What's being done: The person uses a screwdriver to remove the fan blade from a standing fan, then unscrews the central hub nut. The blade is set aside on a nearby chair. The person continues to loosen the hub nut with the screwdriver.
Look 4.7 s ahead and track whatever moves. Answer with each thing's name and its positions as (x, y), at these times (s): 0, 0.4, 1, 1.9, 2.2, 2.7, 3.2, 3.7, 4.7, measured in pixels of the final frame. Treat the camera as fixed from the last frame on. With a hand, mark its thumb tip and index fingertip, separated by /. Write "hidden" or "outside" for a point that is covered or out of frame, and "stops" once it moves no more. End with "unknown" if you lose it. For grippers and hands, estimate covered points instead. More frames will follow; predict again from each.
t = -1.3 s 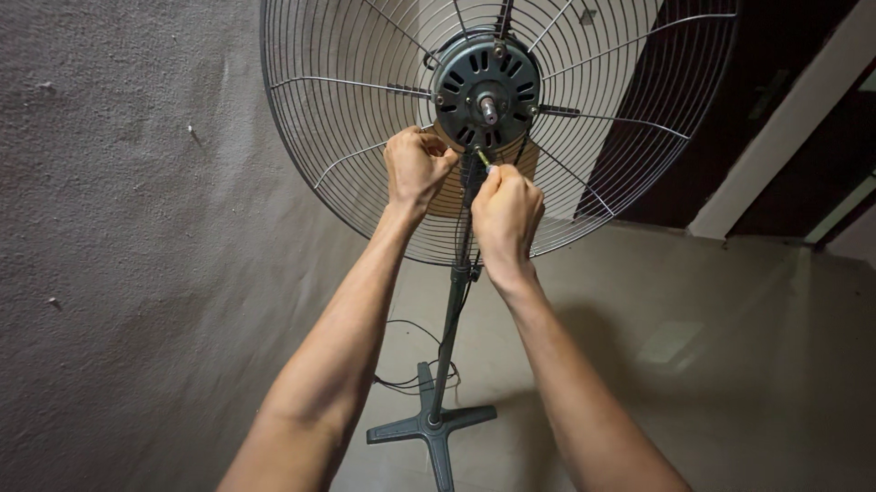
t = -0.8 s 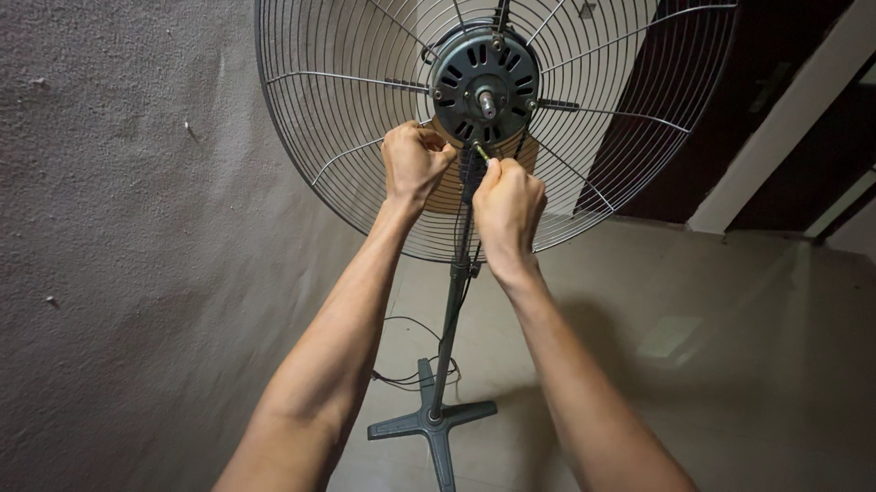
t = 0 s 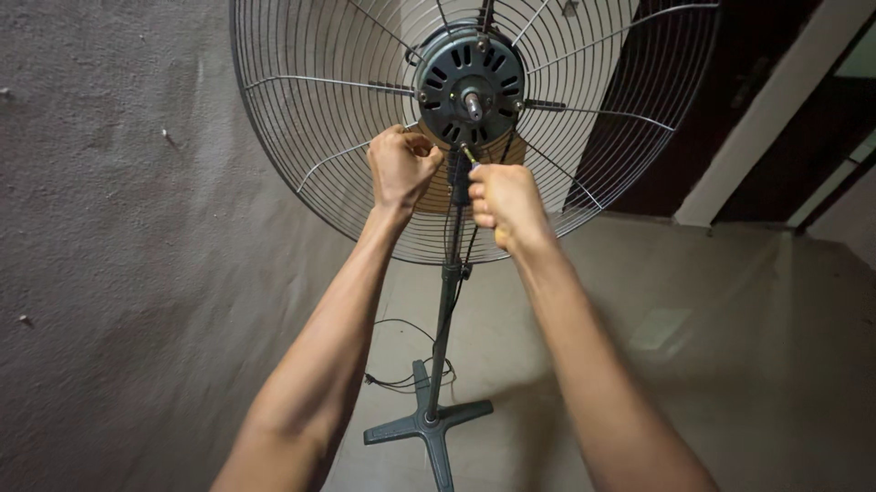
right hand: (479, 171)/(475, 190) (477, 172)/(481, 177) (480, 168)/(483, 178) (483, 171)/(482, 161) (482, 162)/(482, 180) (482, 166)/(483, 179) (483, 156)/(488, 174) (483, 163)/(490, 165) (469, 169)/(479, 173)

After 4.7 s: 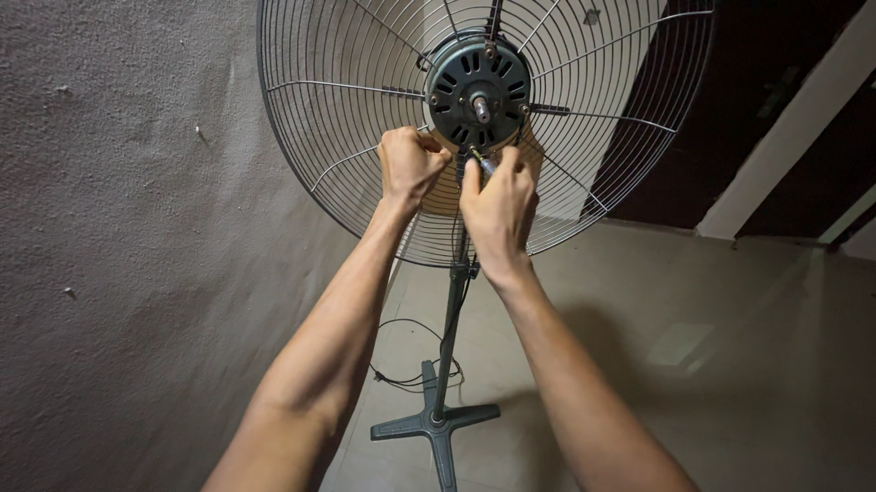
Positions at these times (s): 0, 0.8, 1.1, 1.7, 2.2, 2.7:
yellow and blue screwdriver: (487, 165) (486, 158) (487, 158) (505, 158) (533, 155) (518, 203)
left hand: (446, 151)/(438, 144) (438, 143)/(433, 139) (437, 142)/(431, 138) (459, 142)/(451, 137) (468, 143)/(456, 138) (470, 142)/(459, 132)
right hand: (480, 165)/(490, 169) (484, 164)/(490, 155) (484, 163)/(489, 156) (513, 171)/(514, 162) (535, 165)/(528, 165) (507, 206)/(499, 219)

